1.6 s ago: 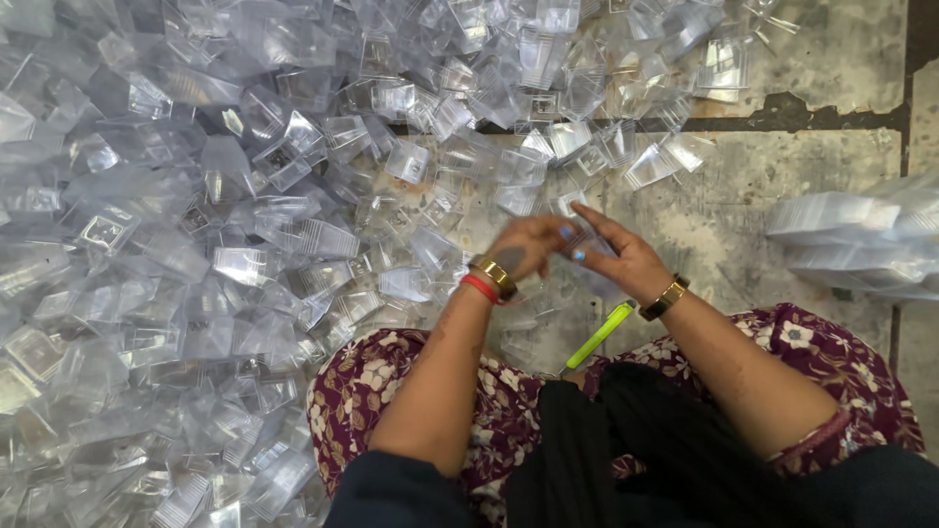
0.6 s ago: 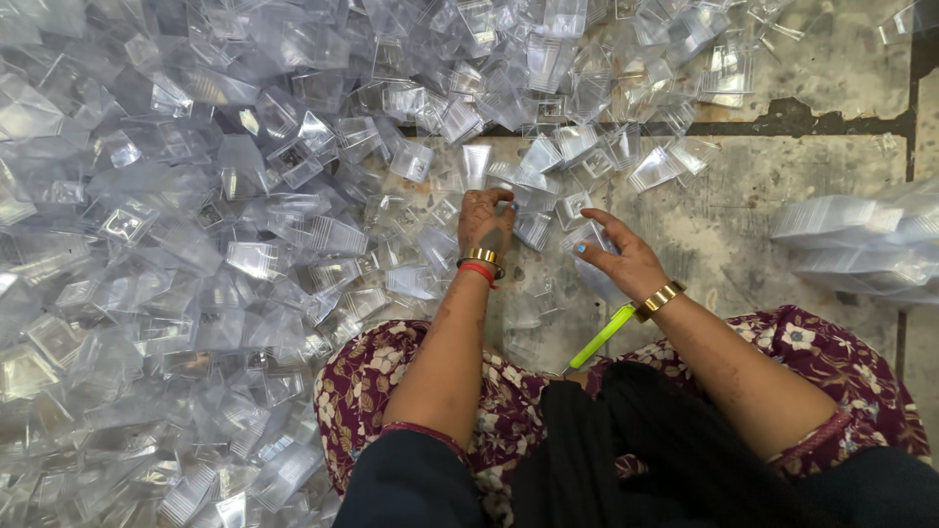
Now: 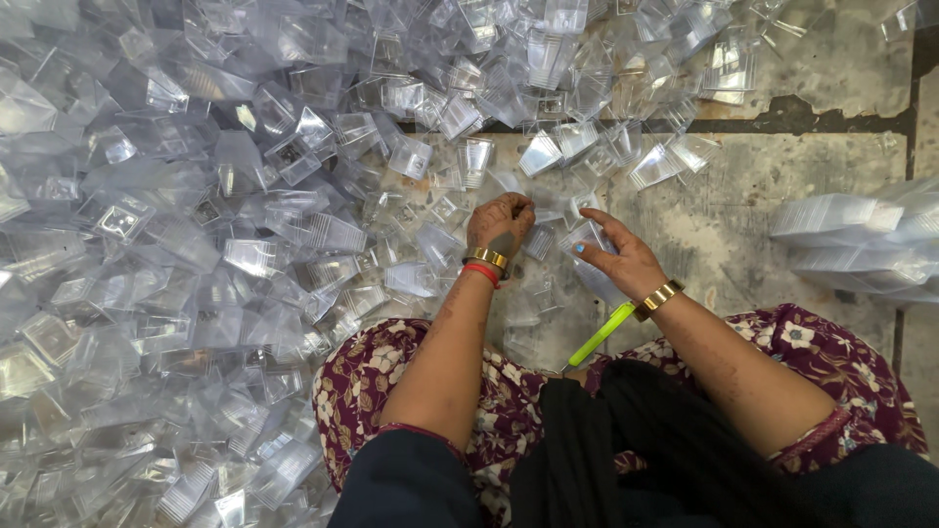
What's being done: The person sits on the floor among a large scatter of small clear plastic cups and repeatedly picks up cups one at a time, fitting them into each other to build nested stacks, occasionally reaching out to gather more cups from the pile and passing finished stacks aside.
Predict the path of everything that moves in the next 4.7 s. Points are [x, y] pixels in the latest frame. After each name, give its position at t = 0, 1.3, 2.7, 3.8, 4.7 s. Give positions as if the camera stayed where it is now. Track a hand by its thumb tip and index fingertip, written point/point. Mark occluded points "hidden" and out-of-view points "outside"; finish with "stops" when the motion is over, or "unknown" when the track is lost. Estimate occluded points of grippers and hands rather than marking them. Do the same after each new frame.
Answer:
left hand: [533, 210]/[529, 202] [546, 202]/[541, 190] [486, 185]/[464, 159] [576, 224]/[576, 220] [517, 243]/[498, 219]
right hand: [578, 250]/[582, 212] [598, 235]/[600, 196] [602, 226]/[595, 212] [590, 237]/[586, 221] [589, 238]/[588, 219]

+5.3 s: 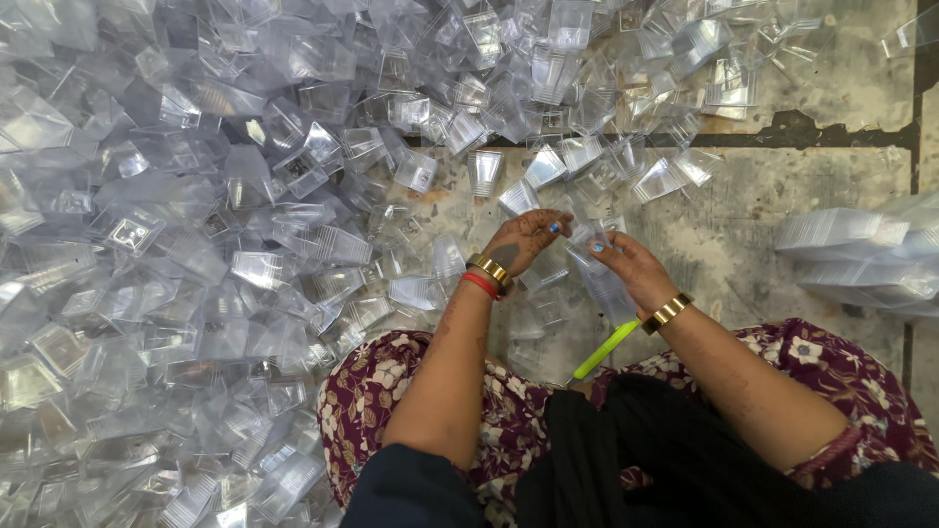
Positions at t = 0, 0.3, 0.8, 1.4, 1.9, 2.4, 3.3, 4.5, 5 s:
small clear plastic cup: [518, 199] [518, 199] [529, 221] [531, 232] [544, 221] [547, 221] [551, 222] [568, 231] hidden
left hand: [563, 225]/[572, 217] [579, 237]/[588, 229] [540, 223]/[527, 198] [523, 216]/[516, 208] [522, 209]/[519, 205] [520, 207]/[518, 203] [514, 204]/[514, 200] [552, 221]/[554, 212] [543, 210]/[545, 208]
right hand: [596, 244]/[588, 238] [598, 249]/[595, 216] [603, 243]/[593, 231] [602, 240]/[592, 232] [598, 243]/[590, 233] [596, 246]/[587, 237] [592, 255]/[592, 227] [587, 253]/[594, 222] [608, 237]/[597, 218]

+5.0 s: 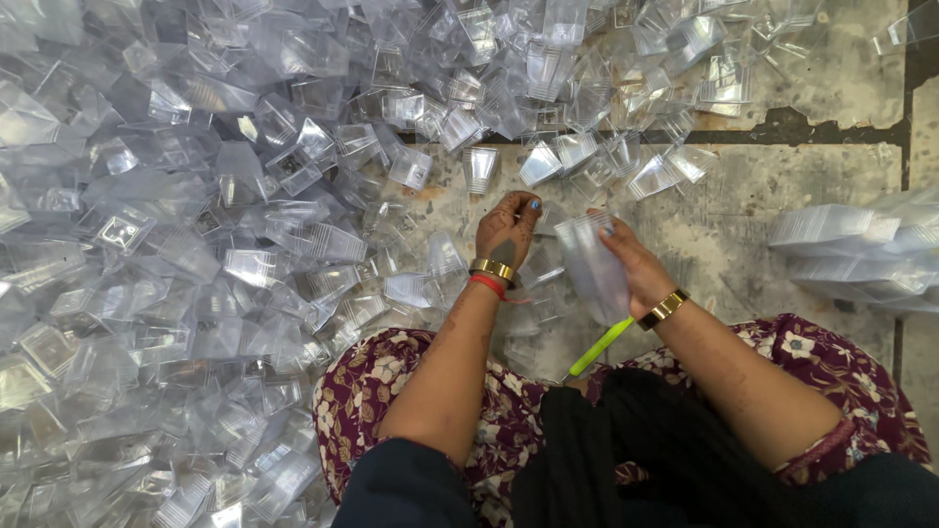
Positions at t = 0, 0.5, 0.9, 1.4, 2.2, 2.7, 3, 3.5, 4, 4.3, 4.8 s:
stack of nested clear cups: [594, 267] [603, 255] [598, 257] [775, 227] stops
short stack of nested clear cups: hidden hidden hidden hidden [571, 267] [564, 244] [615, 208] [575, 233] [572, 237] [557, 232] [565, 228]
left hand: [539, 207]/[541, 205] [544, 246]/[557, 228] [533, 246]/[544, 233] [529, 243]/[540, 232] [545, 264]/[561, 251] [550, 253]/[548, 227] [538, 284]/[550, 216] [507, 249]/[488, 186] [528, 217]/[506, 207] [545, 222]/[544, 220] [548, 228]/[552, 224]
right hand: [604, 233]/[593, 214] [613, 220]/[603, 201] [614, 218]/[615, 196] [643, 288]/[644, 263] [555, 272]/[567, 236] [563, 262]/[561, 223] [599, 223]/[613, 193] [554, 244]/[570, 209] [556, 255]/[572, 207] [550, 262]/[559, 208] [568, 234]/[570, 204]

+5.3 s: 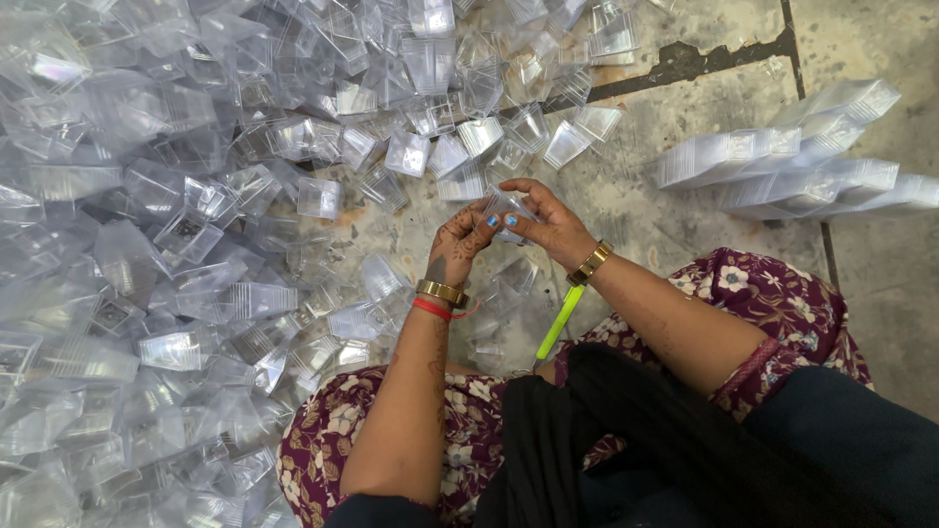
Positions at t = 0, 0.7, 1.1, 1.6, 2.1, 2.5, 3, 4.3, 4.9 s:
short stack of nested clear cups: [508, 214] [509, 215] [510, 216] [508, 217] [510, 217] [511, 216] [511, 215] [522, 199] [522, 201]
left hand: [494, 222]/[498, 214] [496, 224]/[496, 208] [498, 223]/[500, 225] [500, 226]/[487, 199] [494, 221]/[490, 199] [495, 220]/[491, 200] [500, 224]/[485, 200] [494, 211]/[499, 207] [496, 211]/[495, 204]
right hand: [511, 221]/[505, 188] [509, 224]/[505, 192] [510, 223]/[505, 193] [510, 223]/[506, 196] [510, 224]/[508, 196] [510, 223]/[509, 196] [510, 219]/[506, 198] [520, 216]/[523, 173] [519, 220]/[514, 184]

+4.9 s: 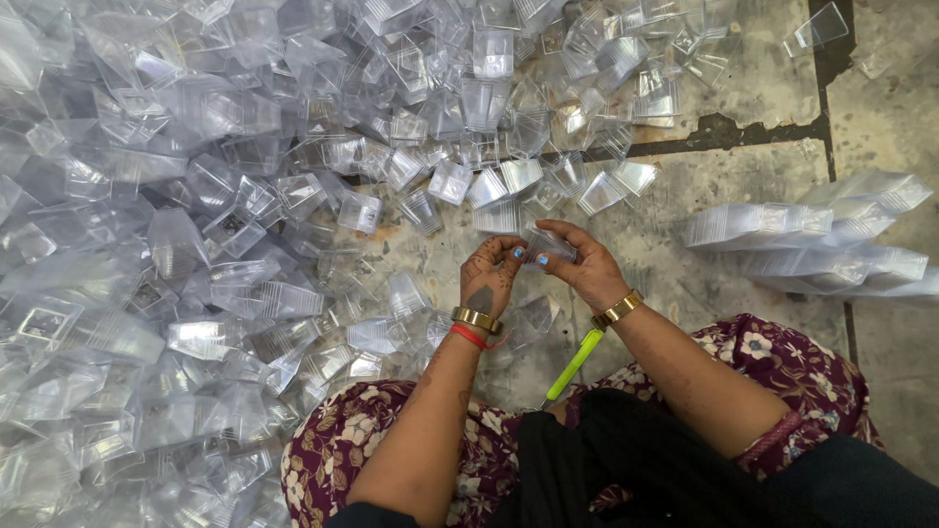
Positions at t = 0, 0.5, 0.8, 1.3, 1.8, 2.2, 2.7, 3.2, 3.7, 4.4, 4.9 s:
short stack of nested clear cups: [547, 245] [548, 249] [550, 246] [588, 256] [594, 240] [579, 268] [582, 250] [584, 246] [588, 253] [553, 279] [549, 270]
small clear plastic cup: [496, 216] [496, 216] [496, 216] [496, 216] [496, 216] [496, 216] [496, 216] [514, 250] hidden hidden hidden
small clear plastic cup: [521, 175] [521, 175] [521, 175] [521, 175] [521, 175] [521, 175] [521, 175] [521, 175] [529, 206] hidden hidden
left hand: [521, 251]/[520, 243] [517, 252]/[519, 248] [492, 239]/[495, 238] [480, 237]/[483, 233] [551, 297]/[527, 264] [521, 256]/[506, 230] [535, 260]/[512, 215] [515, 246]/[509, 231] [531, 228]/[526, 201] [527, 266]/[511, 229] [510, 250]/[510, 246]
right hand: [542, 263]/[541, 227] [540, 268]/[541, 233] [549, 262]/[553, 227] [594, 221]/[587, 220] [583, 223]/[589, 194] [557, 260]/[551, 228] [562, 240]/[569, 213] [572, 224]/[580, 196] [573, 227]/[580, 193] [548, 279]/[534, 245] [548, 274]/[538, 240]

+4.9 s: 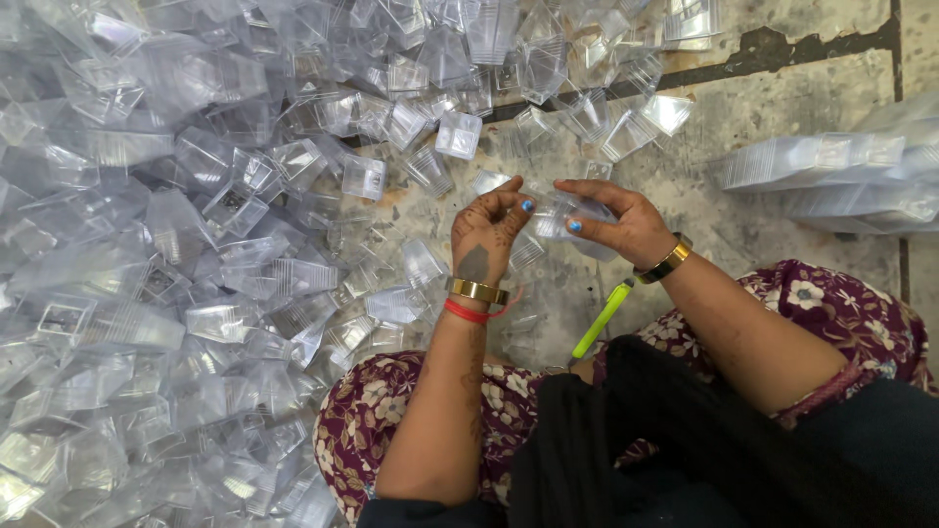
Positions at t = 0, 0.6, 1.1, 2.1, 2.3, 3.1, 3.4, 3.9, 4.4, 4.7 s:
short stack of nested clear cups: [575, 224] [593, 215] [590, 221] [582, 225] [581, 225] [598, 238] [596, 242] [588, 223] [591, 224] [598, 227]
left hand: [532, 206]/[531, 201] [476, 180]/[476, 176] [538, 208]/[525, 198] [552, 199]/[552, 201] [546, 194]/[548, 198] [487, 173]/[490, 167] [506, 174]/[509, 172] [553, 190]/[548, 192] [529, 181]/[530, 187] [493, 173]/[494, 174]
right hand: [574, 229]/[561, 193] [590, 196]/[585, 172] [572, 218]/[566, 182] [573, 223]/[568, 178] [571, 224]/[568, 178] [598, 189]/[590, 194] [577, 211]/[565, 195] [571, 221]/[571, 174] [572, 223]/[573, 181] [608, 185]/[594, 177]

